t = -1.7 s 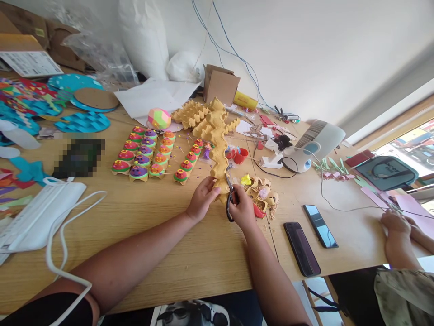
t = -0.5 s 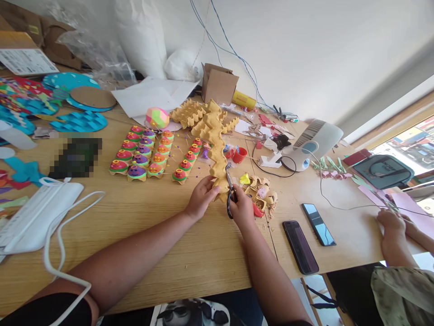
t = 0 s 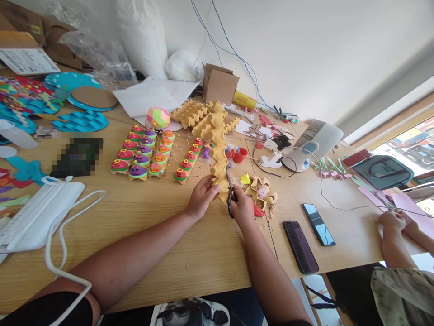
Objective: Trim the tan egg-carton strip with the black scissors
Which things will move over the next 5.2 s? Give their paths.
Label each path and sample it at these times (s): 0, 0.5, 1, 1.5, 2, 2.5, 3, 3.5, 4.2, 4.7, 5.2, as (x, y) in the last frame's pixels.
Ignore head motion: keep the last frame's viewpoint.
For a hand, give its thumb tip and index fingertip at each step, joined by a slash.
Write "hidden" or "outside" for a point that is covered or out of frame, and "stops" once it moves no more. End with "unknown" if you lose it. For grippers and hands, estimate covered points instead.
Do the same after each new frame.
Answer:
tan egg-carton strip: (219, 154) (216, 154) (229, 157) (234, 161) (226, 154) (221, 153) (227, 157) (228, 156) (229, 156) (228, 156) (225, 155)
black scissors: (231, 192) (234, 194) (243, 192) stops
left hand: (219, 185)/(220, 177) (216, 182)/(217, 175) (222, 188)/(224, 179) (226, 191)/(227, 183) (221, 187)/(220, 175) (219, 184)/(220, 176) (221, 188)/(223, 179) (222, 188)/(223, 178) (223, 190)/(223, 179) (222, 189)/(223, 179) (220, 187)/(221, 178)
right hand: (228, 198)/(227, 189) (226, 194)/(229, 189) (233, 191)/(238, 184) (235, 190)/(240, 184) (229, 191)/(236, 185) (231, 191)/(237, 185) (229, 193)/(237, 187) (232, 190)/(239, 185) (230, 192)/(237, 185) stops

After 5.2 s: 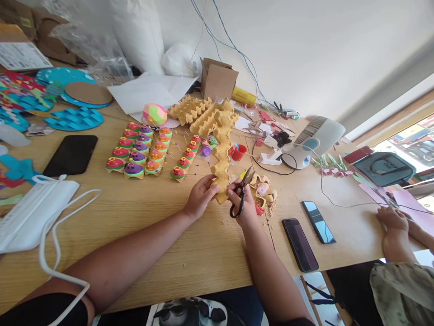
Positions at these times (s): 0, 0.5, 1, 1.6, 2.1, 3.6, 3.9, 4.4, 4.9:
tan egg-carton strip: (223, 152) (220, 150) (219, 148) (224, 150) (230, 156) (220, 161) (218, 162) (211, 169) (208, 164)
black scissors: (240, 190) (238, 190) (238, 191) (243, 189) (239, 191) (229, 192) (228, 192) (226, 193) (223, 191)
left hand: (218, 185)/(220, 176) (217, 184)/(219, 174) (218, 184)/(218, 174) (226, 192)/(218, 176) (210, 180)/(218, 178) (212, 185)/(217, 182) (210, 186)/(216, 182) (201, 182)/(209, 183) (201, 180)/(204, 170)
right hand: (228, 191)/(235, 183) (226, 192)/(233, 184) (224, 192)/(234, 184) (231, 188)/(237, 183) (229, 191)/(232, 186) (219, 190)/(223, 186) (218, 192)/(222, 188) (215, 191)/(220, 188) (213, 191)/(216, 186)

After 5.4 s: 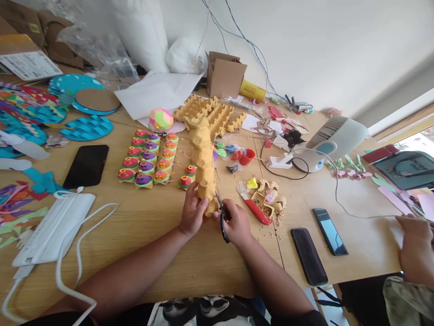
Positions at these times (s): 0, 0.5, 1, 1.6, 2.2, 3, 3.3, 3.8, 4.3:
tan egg-carton strip: (205, 166) (196, 162) (192, 161) (197, 164) (202, 168) (204, 168) stops

